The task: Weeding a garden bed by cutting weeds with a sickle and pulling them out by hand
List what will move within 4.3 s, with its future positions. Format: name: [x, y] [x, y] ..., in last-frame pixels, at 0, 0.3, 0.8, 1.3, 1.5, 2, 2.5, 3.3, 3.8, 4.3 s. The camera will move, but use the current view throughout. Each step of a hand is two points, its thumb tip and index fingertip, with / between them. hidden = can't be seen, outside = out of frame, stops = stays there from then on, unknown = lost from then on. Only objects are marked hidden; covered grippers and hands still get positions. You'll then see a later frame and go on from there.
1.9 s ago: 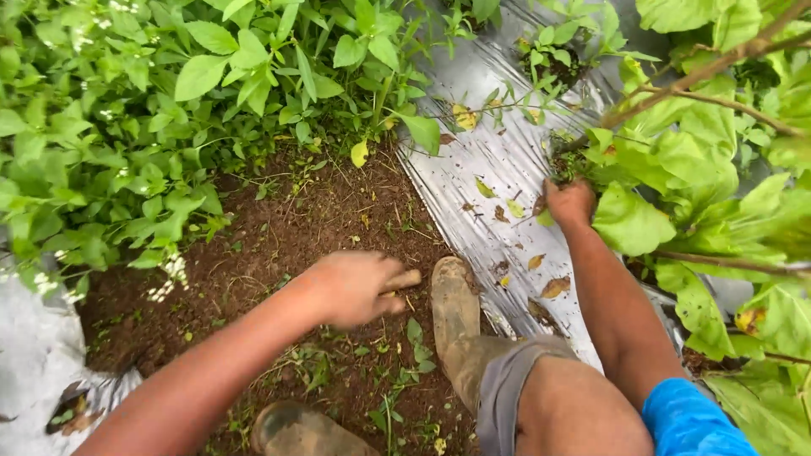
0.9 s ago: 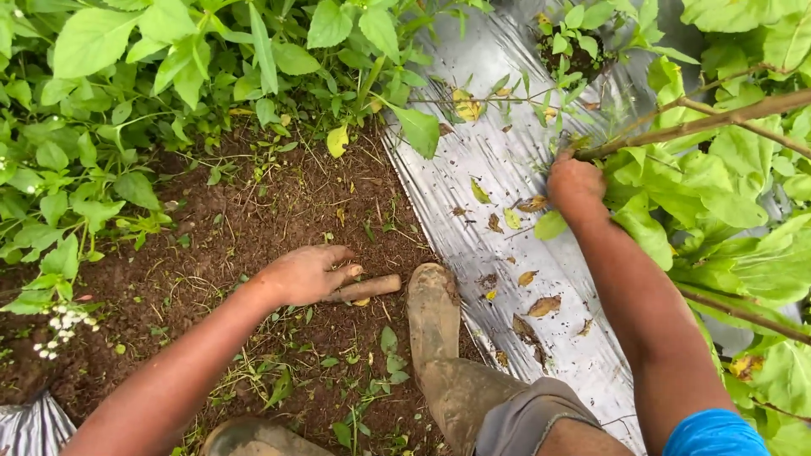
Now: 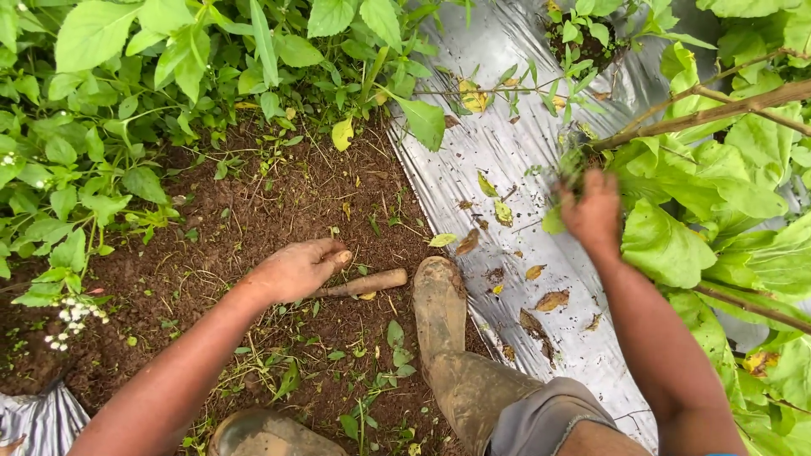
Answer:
curved sickle with wooden handle: [332, 291] [332, 291] [332, 291] [332, 291] [332, 291] [332, 291] [332, 291] [292, 311] [277, 367] [288, 337]
small weed tuft with a round leaf: [560, 174] [549, 169] [562, 215] [568, 212] [568, 211] [551, 198] [350, 323] [313, 388] stops
left hand: [340, 259]/[340, 249] [343, 261]/[342, 252] [343, 271]/[345, 261] [346, 276]/[340, 265] [346, 276]/[339, 265] [346, 280]/[339, 268] [316, 298]/[304, 287] [265, 379]/[273, 363] [220, 398]/[229, 391] [230, 382]/[208, 362]
right hand: [562, 190]/[577, 189] [563, 184]/[565, 168] [574, 211]/[571, 204] [580, 235]/[581, 227] [570, 231]/[580, 212] [561, 215]/[563, 194] [383, 359]/[365, 342] [369, 308]/[375, 287] [368, 367]/[365, 354] [380, 344]/[377, 331]

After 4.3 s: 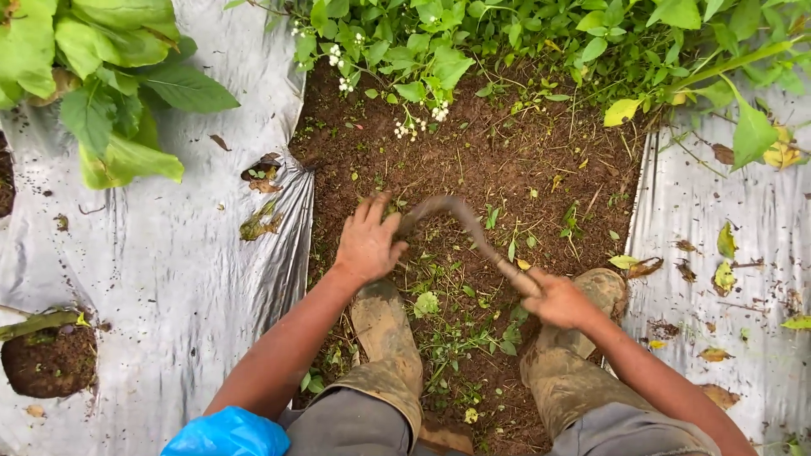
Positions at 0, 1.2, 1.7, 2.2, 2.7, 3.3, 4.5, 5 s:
curved sickle with wooden handle: [482, 241] [748, 230] [739, 200] [699, 143] [661, 89] [604, 111] [792, 165] [724, 196]
bundle of long leafy weed stems: hidden hidden [743, 54] [635, 43] [498, 105] [471, 90] [461, 104] [455, 102]
left hand: [406, 247]/[399, 222] [448, 199]/[449, 180] [512, 160]/[522, 148] [592, 177]/[675, 128] [572, 142]/[580, 45] [522, 92]/[540, 69] [500, 130]/[491, 136] [491, 128]/[507, 123]
right hand: [528, 304]/[529, 293] [642, 271]/[657, 279] [646, 242]/[655, 250] [605, 159]/[619, 137] [595, 162]/[624, 149] [596, 198]/[606, 185] [681, 233]/[705, 227] [630, 249]/[652, 245]

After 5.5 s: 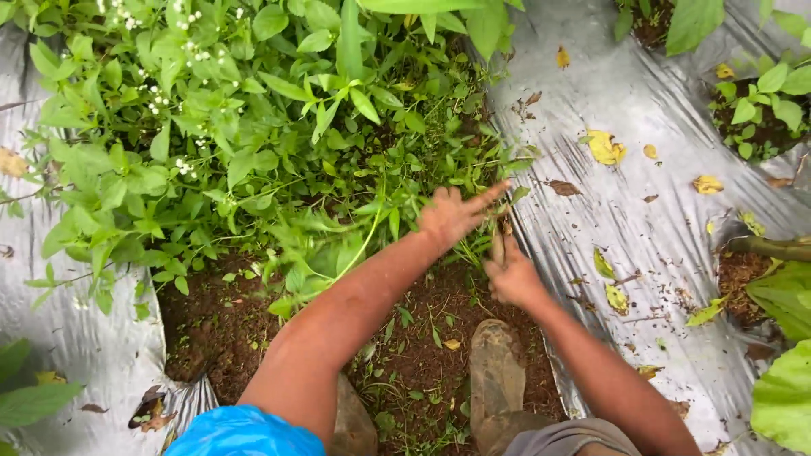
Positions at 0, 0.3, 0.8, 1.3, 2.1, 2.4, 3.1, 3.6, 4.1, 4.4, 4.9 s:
curved sickle with wooden handle: [498, 222] [591, 163] [637, 160] [539, 221] [540, 215] [622, 145] [523, 164] [557, 93] [563, 102] [483, 239] [551, 147]
bundle of long leafy weed stems: [367, 228] [397, 198] [391, 199] [391, 203] [382, 190] [376, 189] [372, 205] [369, 209] [370, 214] [403, 216] [402, 195]
left hand: [435, 219]/[490, 207] [425, 186]/[444, 167] [426, 189]/[432, 183] [423, 198]/[428, 194] [408, 189]/[418, 186] [400, 184]/[412, 179] [392, 210]/[406, 200] [393, 212]/[409, 205] [395, 214]/[403, 207] [429, 212]/[477, 181] [426, 193]/[427, 192]
right hand: [487, 264]/[498, 240] [540, 239]/[553, 231] [529, 265]/[547, 259] [521, 279]/[538, 269] [542, 259]/[561, 247] [547, 234]/[570, 221] [551, 186]/[580, 178] [544, 195]/[556, 163] [519, 212]/[536, 192] [484, 284]/[492, 273] [532, 228]/[545, 217]

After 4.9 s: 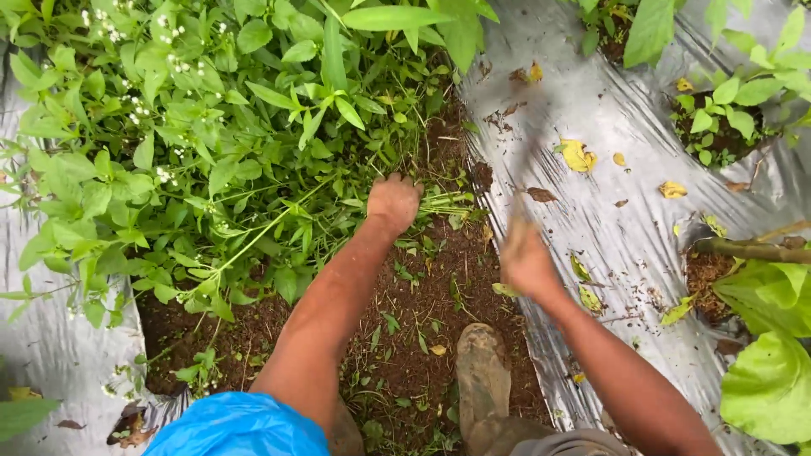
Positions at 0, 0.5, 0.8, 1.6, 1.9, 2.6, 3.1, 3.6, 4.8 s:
curved sickle with wooden handle: [526, 158] [471, 258] [487, 223] [508, 194] [520, 166] [426, 245] [410, 305] [499, 197] [434, 255]
bundle of long leafy weed stems: [387, 206] [377, 221] [369, 229] [290, 220] [341, 275] [337, 264] [350, 275] [340, 274] [296, 330]
left hand: [410, 204]/[411, 204] [399, 218]/[403, 215] [393, 225]/[396, 226] [296, 234]/[290, 237] [349, 283]/[361, 274] [352, 266]/[360, 257] [356, 259]/[387, 240] [353, 273]/[357, 269] [305, 336]/[308, 325]
right hand: [510, 236]/[522, 225] [491, 316]/[496, 301] [500, 288]/[509, 277] [488, 279]/[497, 264] [486, 245]/[501, 231] [455, 306]/[458, 289] [427, 343]/[427, 325] [467, 286]/[474, 273] [439, 326]/[452, 316]

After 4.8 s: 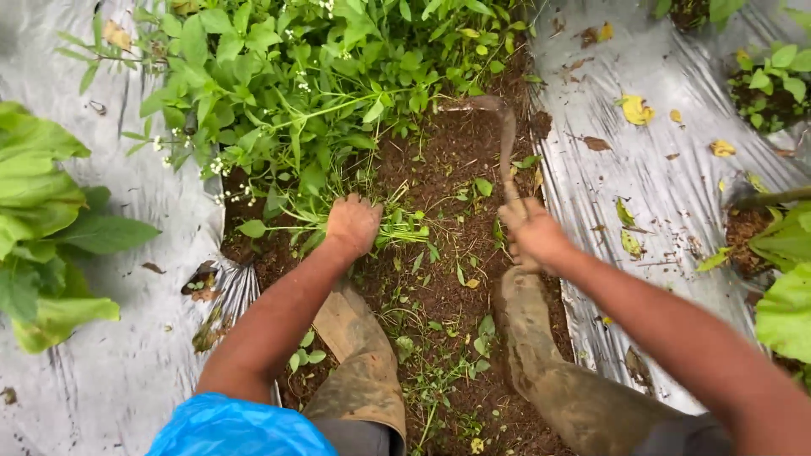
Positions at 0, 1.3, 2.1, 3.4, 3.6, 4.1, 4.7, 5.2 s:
curved sickle with wooden handle: [507, 149] [468, 199] [439, 172] [425, 181] [423, 219] [422, 164] [458, 210] [418, 187]
bundle of long leafy weed stems: [355, 224] [333, 228] [323, 221] [324, 224] [332, 224] [345, 240] [344, 225] [307, 240]
left hand: [365, 226]/[368, 221] [343, 228]/[346, 221] [331, 224]/[334, 212] [332, 231]/[333, 220] [333, 230]/[335, 219] [350, 242]/[380, 227] [345, 226]/[353, 217] [314, 237]/[309, 237]
right hand: [502, 213]/[511, 214] [444, 253]/[449, 255] [432, 218]/[438, 218] [420, 220]/[426, 219] [415, 272]/[420, 273] [415, 220]/[422, 218] [431, 271]/[437, 269] [413, 246]/[421, 245]

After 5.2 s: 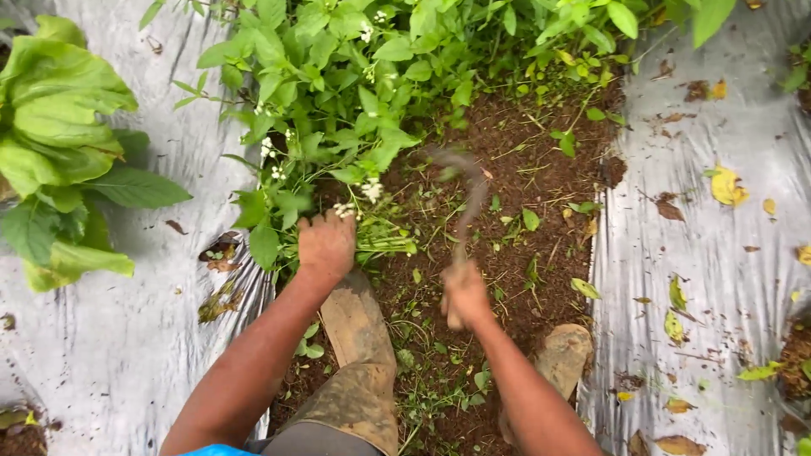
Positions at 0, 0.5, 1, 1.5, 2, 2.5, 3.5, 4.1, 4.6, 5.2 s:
curved sickle with wooden handle: [469, 213] [501, 188] [461, 210] [429, 252] [559, 208] [529, 181] [526, 190] [472, 178] [449, 169] [438, 200]
bundle of long leafy weed stems: [340, 236] [343, 232] [343, 231] [343, 234] [343, 238] [343, 238] [345, 219] [345, 230] [342, 235] [343, 240]
left hand: [347, 235]/[342, 232] [352, 228]/[351, 225] [350, 231]/[351, 223] [355, 247]/[351, 224] [347, 250]/[350, 226] [349, 238]/[351, 228] [358, 209]/[360, 203] [350, 225]/[352, 222] [350, 229]/[352, 225] [346, 233]/[353, 226]
right hand: [448, 273]/[455, 273] [471, 234]/[477, 234] [453, 269]/[460, 269] [441, 303]/[447, 281] [503, 249]/[512, 245] [472, 241]/[479, 239] [483, 225]/[485, 227] [453, 232]/[458, 236] [448, 227]/[454, 226] [447, 250]/[451, 247]

